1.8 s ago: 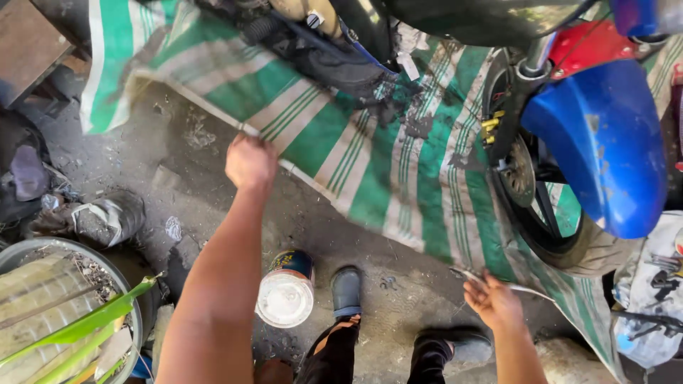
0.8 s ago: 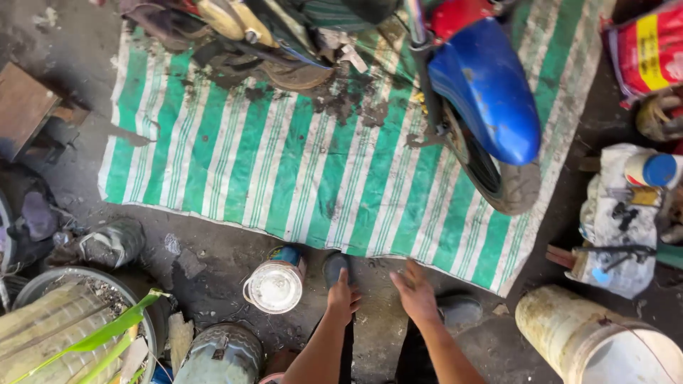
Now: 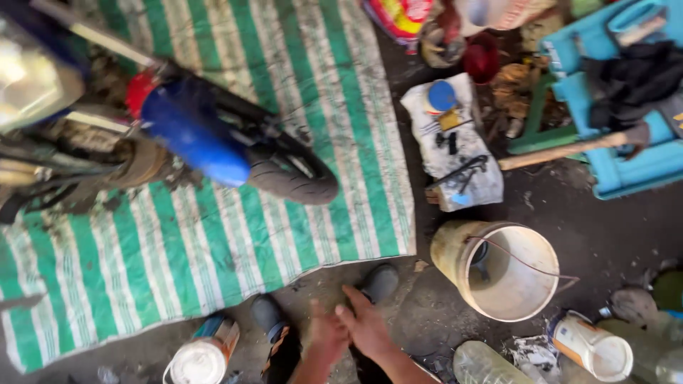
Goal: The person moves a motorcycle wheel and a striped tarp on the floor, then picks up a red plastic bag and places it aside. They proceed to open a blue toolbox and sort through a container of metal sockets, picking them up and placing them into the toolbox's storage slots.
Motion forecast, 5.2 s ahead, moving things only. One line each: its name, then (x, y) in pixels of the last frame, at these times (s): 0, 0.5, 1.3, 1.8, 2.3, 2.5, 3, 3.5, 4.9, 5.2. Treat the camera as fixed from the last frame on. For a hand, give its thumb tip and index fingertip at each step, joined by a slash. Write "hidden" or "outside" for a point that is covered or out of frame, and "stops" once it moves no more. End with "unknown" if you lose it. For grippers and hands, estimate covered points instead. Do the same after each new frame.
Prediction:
red plastic bag: (400, 16) (400, 16) (400, 16) outside outside (387, 17) (397, 46) (409, 42) (378, 76) (418, 76)
left hand: (315, 302)/(337, 310) (394, 322)/(396, 323) (422, 155)/(413, 143) outside outside outside outside outside outside outside
right hand: (345, 304)/(344, 291) (466, 351)/(469, 355) (426, 215)/(429, 200) unknown

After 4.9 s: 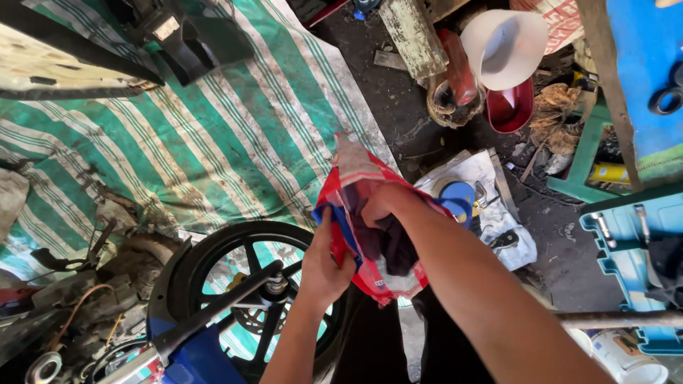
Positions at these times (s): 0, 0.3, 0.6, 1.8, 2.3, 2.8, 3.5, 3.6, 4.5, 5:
red plastic bag: (379, 229) (425, 244) (446, 252) (377, 55) (411, 41) stops
claw hammer: (630, 319) (630, 319) (630, 319) (630, 319) (630, 319) (630, 319) (630, 319) (630, 319) outside (666, 308)
left hand: (348, 254)/(325, 208) (374, 282)/(358, 231) (407, 302)/(391, 251) (389, 115)/(356, 65) (416, 216)/(408, 230) (485, 259)/(505, 261) outside outside outside outside
right hand: (383, 227)/(384, 227) (436, 266)/(441, 255) (466, 278)/(466, 269) (463, 307)/(467, 290) (475, 307)/(470, 298) (514, 279)/(501, 256) (531, 353)/(518, 344) (549, 355)/(539, 347) (657, 331)/(662, 339) (651, 331)/(662, 329)

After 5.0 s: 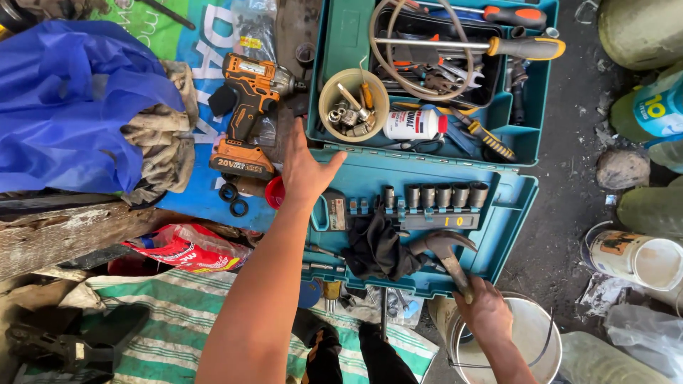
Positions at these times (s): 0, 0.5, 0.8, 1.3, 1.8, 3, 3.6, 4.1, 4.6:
claw hammer: (454, 265) (457, 255) (432, 251) (411, 247) stops
beige plastic cup of sockets: (353, 105) (353, 105) (353, 105) (353, 105) (355, 109) (352, 117) (555, 152) (350, 114) (363, 112)
left hand: (343, 152)/(297, 118) (345, 153)/(302, 123) (343, 152)/(303, 124) (322, 153)/(302, 129) (320, 158)/(304, 136) (318, 162)/(304, 142) stops
right hand: (455, 295)/(470, 281) (459, 264)/(460, 245) (430, 259)/(426, 240) (405, 248)/(411, 230) (341, 117)/(351, 104) (368, 126)/(368, 132) (579, 196)/(580, 171) (368, 124)/(370, 138) (476, 82)/(483, 61)

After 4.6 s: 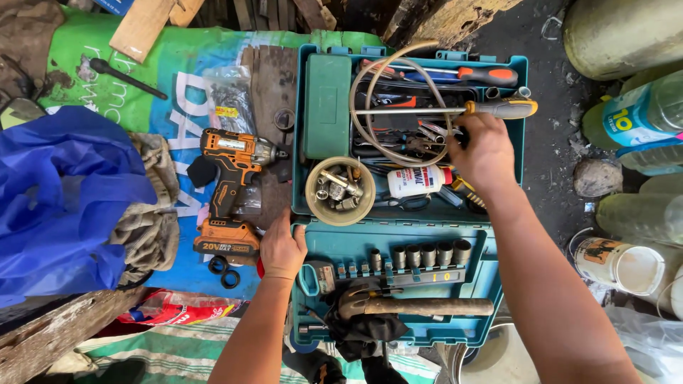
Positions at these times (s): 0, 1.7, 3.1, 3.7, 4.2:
socket with long extension bar: (338, 180) (338, 180) (338, 180) (341, 180) (303, 241)
left hand: (301, 224)/(288, 207) outside (268, 301)/(265, 285) (328, 181)/(327, 174) (285, 248)/(284, 241)
right hand: (451, 145)/(456, 126) outside (391, 181)/(401, 189) (388, 187)/(395, 200) (391, 182)/(395, 203)

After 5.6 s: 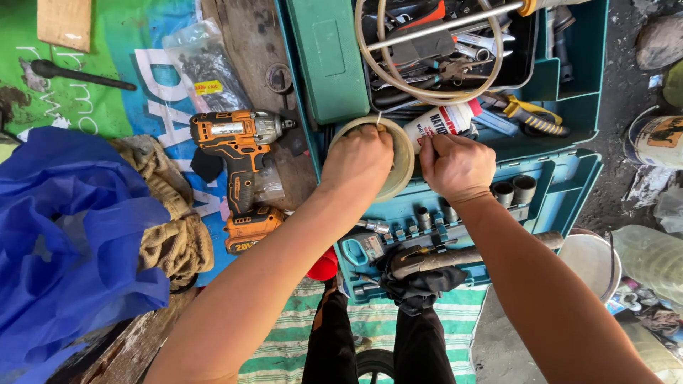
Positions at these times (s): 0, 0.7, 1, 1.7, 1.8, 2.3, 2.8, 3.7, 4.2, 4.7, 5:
large chrome socket: hidden hidden hidden (357, 243) (362, 231) hidden hidden hidden (372, 222) stops
small chrome socket: hidden hidden hidden hidden hidden hidden hidden (396, 185) (357, 217) (345, 218) (346, 221)
left hand: (375, 146)/(377, 147) (336, 174)/(333, 171) (376, 155)/(375, 157) (369, 252)/(346, 233) (380, 235)/(359, 217) (377, 206)/(370, 194) (390, 151)/(387, 146) (387, 191)/(394, 180) (357, 227)/(345, 214) (351, 224)/(343, 211) (349, 224)/(348, 217)

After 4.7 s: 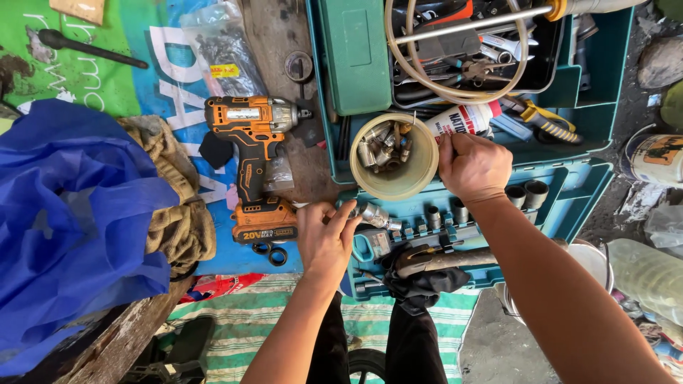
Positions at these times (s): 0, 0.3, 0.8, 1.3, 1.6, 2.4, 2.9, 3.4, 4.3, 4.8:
slim chrome socket: hidden hidden hidden hidden hidden (369, 194) (359, 223) (378, 213) (393, 227) (393, 227)
left hand: (361, 217)/(353, 204) (359, 218)/(358, 211) (358, 212)/(348, 195) (358, 209)/(343, 185) (390, 173)/(386, 159) (374, 212)/(372, 194) (369, 234)/(358, 222) (378, 223)/(365, 218) (393, 158)/(388, 163) (405, 149)/(388, 146)

